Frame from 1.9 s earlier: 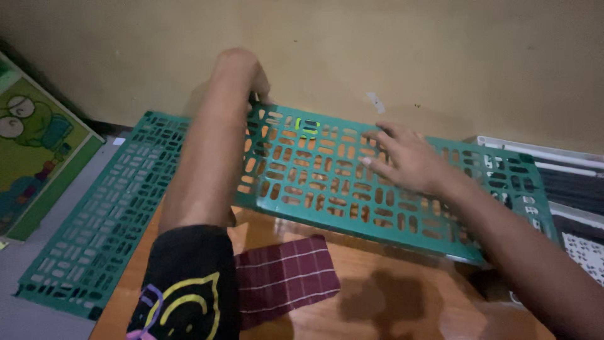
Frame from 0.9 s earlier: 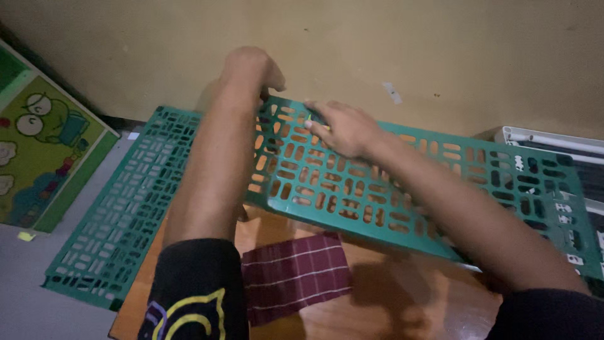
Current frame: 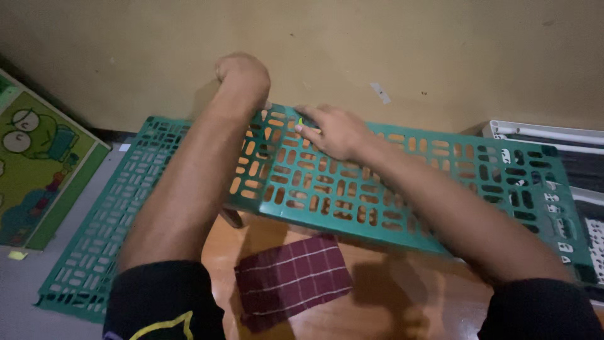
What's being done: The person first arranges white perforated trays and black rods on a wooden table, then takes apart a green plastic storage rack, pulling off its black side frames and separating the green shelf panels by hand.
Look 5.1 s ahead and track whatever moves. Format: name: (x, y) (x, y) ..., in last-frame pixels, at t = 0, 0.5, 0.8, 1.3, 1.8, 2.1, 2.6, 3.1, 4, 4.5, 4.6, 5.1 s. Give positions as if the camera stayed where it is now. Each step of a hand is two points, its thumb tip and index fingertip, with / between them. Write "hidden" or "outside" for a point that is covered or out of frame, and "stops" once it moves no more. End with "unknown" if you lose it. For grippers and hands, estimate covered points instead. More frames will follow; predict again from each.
black U-shaped side frame: hidden hidden hidden hidden hidden (226, 139) (246, 129) (240, 129) (242, 139) (243, 122) (240, 128) (242, 142)
left hand: (266, 109)/(252, 88) (266, 108)/(248, 94) (264, 109)/(247, 95) (267, 113)/(247, 97) (277, 120)/(259, 93) (283, 86)/(261, 85) (255, 122)/(258, 110) (251, 128)/(252, 105) (260, 125)/(263, 101) (255, 124)/(252, 105) (257, 125)/(253, 106) (256, 125)/(252, 113)
right hand: (297, 127)/(299, 107) (298, 127)/(299, 107) (297, 128)/(297, 106) (297, 129)/(298, 107) (309, 166)/(306, 139) (311, 160)/(307, 135) (271, 113)/(274, 71) (266, 95)/(263, 79) (257, 100)/(252, 85) (255, 87)/(260, 79) (251, 91)/(250, 81) (256, 114)/(260, 101)

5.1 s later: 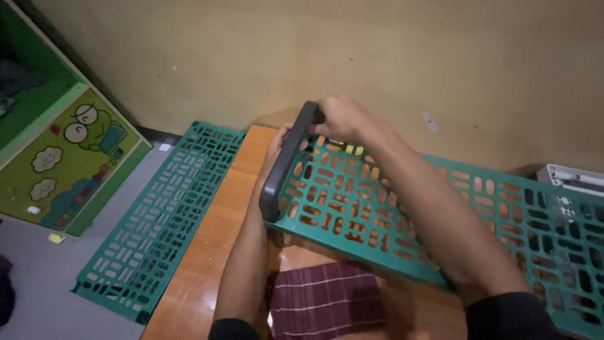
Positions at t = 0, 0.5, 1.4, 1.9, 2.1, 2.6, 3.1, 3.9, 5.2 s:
green plastic rack shelf with black legs: (425, 215) (427, 215) (439, 210) (435, 172) (426, 166) (432, 171) (439, 171) (441, 168) (435, 167)
black U-shaped side frame: (290, 156) (288, 151) (301, 149) (308, 119) (308, 119) (308, 119) (303, 118) (307, 112) (322, 107)
left hand: (306, 141)/(303, 129) (302, 140)/(306, 137) (307, 198)/(312, 185) (397, 184)/(397, 177) (397, 183)/(397, 177) (391, 186)/(399, 172) (294, 168)/(294, 161) (293, 180)/(294, 160) (295, 175)/(298, 161)
right hand: (310, 131)/(314, 119) (310, 127)/(318, 113) (429, 258)/(436, 223) (435, 207)/(447, 188) (439, 195)/(448, 183) (444, 197)/(455, 183) (444, 196)/(453, 181) (296, 189)/(280, 155) (304, 164)/(294, 157)

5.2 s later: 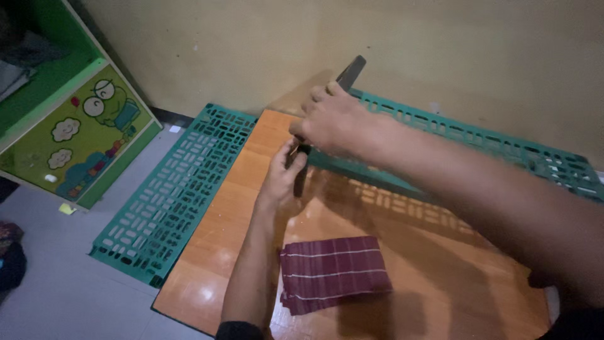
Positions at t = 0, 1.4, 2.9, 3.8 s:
black U-shaped side frame: (338, 87) (496, 226) (583, 150) outside
left hand: (305, 155)/(308, 142) (387, 232)/(405, 218) (472, 170)/(463, 119) outside
right hand: (316, 142)/(306, 135) (483, 235)/(476, 229) outside outside

